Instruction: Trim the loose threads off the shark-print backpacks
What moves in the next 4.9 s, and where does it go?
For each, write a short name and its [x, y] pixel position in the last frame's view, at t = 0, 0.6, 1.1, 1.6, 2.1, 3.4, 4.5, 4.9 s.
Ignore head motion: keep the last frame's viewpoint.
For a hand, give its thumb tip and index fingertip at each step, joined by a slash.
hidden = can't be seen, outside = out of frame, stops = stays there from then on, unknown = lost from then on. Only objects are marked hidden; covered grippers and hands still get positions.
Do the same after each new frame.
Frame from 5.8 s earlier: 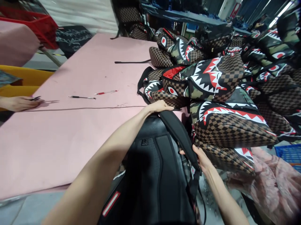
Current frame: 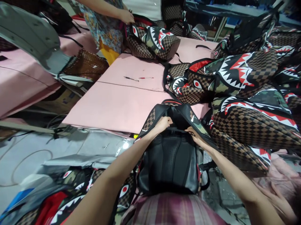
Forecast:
shark-print backpack with black padded back: [170, 150] [167, 154] [171, 156] [171, 154] [170, 154] [174, 157] [173, 153] [172, 151]
small black thread snips: hidden hidden hidden hidden hidden hidden [176, 140] [194, 142]
left hand: [171, 122]/[171, 124] [163, 128]/[166, 126] [159, 155]/[167, 152] [165, 152]/[170, 150] [163, 152]/[169, 150] [176, 141]/[175, 144] [171, 134]/[170, 136] [191, 164]/[192, 157]

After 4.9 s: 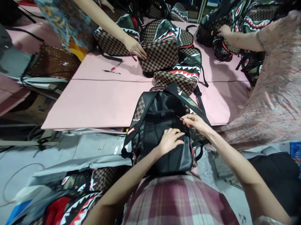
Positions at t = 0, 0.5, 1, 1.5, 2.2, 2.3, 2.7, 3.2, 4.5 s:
small black thread snips: [181, 119] [191, 142] [190, 142] [188, 139] [150, 128] [149, 127] [150, 127] [145, 127] [165, 136]
left hand: [182, 141]/[183, 135] [181, 140]/[181, 142] [182, 140]/[182, 142] [145, 131]/[148, 131] [138, 130]/[141, 129] [140, 128]/[142, 124] [141, 129]/[144, 129] unknown
right hand: [183, 119]/[180, 119] [195, 144]/[193, 141] [192, 143]/[190, 141] [190, 140]/[190, 136] [152, 129]/[153, 126] [152, 128]/[153, 126] [153, 128]/[154, 125] [146, 129]/[149, 128] [168, 138]/[168, 134]

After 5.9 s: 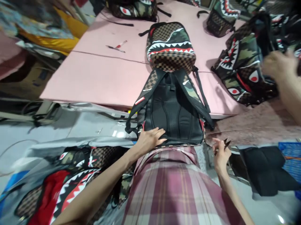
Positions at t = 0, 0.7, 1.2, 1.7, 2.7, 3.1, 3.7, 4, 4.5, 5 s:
shark-print backpack with black padded back: [172, 109] [180, 110] [177, 113] [183, 113] [181, 115] [185, 116] [178, 113] [178, 113] [182, 114] [181, 116]
small black thread snips: [226, 144] [168, 149] [193, 149] [215, 149] [213, 147] [221, 143] [213, 120] [213, 122] [225, 124] [198, 132]
left hand: [164, 139]/[165, 132] [178, 140]/[178, 132] [163, 147]/[166, 137] [204, 142]/[204, 140] [212, 143]/[207, 143] [187, 127]/[184, 131] [198, 124]/[197, 121] [197, 129]/[192, 131] [159, 113]/[151, 109] unknown
right hand: [220, 142]/[212, 140] [169, 150]/[169, 147] [200, 151]/[196, 146] [215, 151]/[215, 148] [215, 149]/[213, 147] [218, 143]/[220, 138] [208, 121]/[206, 117] [208, 122]/[206, 119] [217, 120]/[215, 117] [198, 131]/[195, 124]

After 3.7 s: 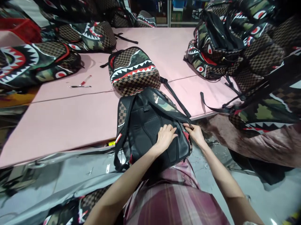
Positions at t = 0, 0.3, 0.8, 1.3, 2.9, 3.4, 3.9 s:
shark-print backpack with black padded back: [153, 131] [152, 132] [154, 132] [151, 137] [157, 136] [112, 154] outside
small black thread snips: [190, 126] [191, 128] [201, 127] [173, 148] hidden [173, 123] [173, 121]
left hand: [176, 136]/[175, 132] [175, 142]/[172, 145] [129, 141]/[122, 139] unknown
right hand: [186, 128]/[183, 125] [186, 129]/[183, 127] [191, 125]/[190, 123] [171, 147]/[169, 139] [181, 118]/[181, 122] [166, 125]/[167, 125] [167, 123]/[169, 121]

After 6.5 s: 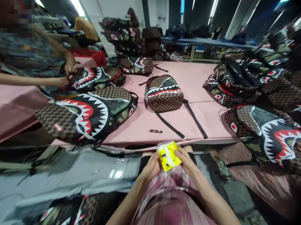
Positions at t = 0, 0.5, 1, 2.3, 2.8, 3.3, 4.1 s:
yellow tissue pack: [169, 156] [166, 155] [165, 155] [159, 155] [159, 158] [158, 158] [150, 158]
white tissues: hidden hidden [174, 154] [179, 157] [176, 162] [180, 172] [164, 160]
left hand: [159, 153]/[166, 148] [162, 153]/[166, 150] [160, 152]/[164, 149] [158, 151]/[157, 149] [156, 154]/[157, 151] [154, 154]/[155, 151] [153, 154]/[149, 152]
right hand: [174, 152]/[169, 149] [172, 156]/[169, 154] [179, 153]/[179, 154] [172, 163]/[174, 151] [182, 151]/[180, 155] [179, 155]/[176, 157] [166, 164]/[168, 156]

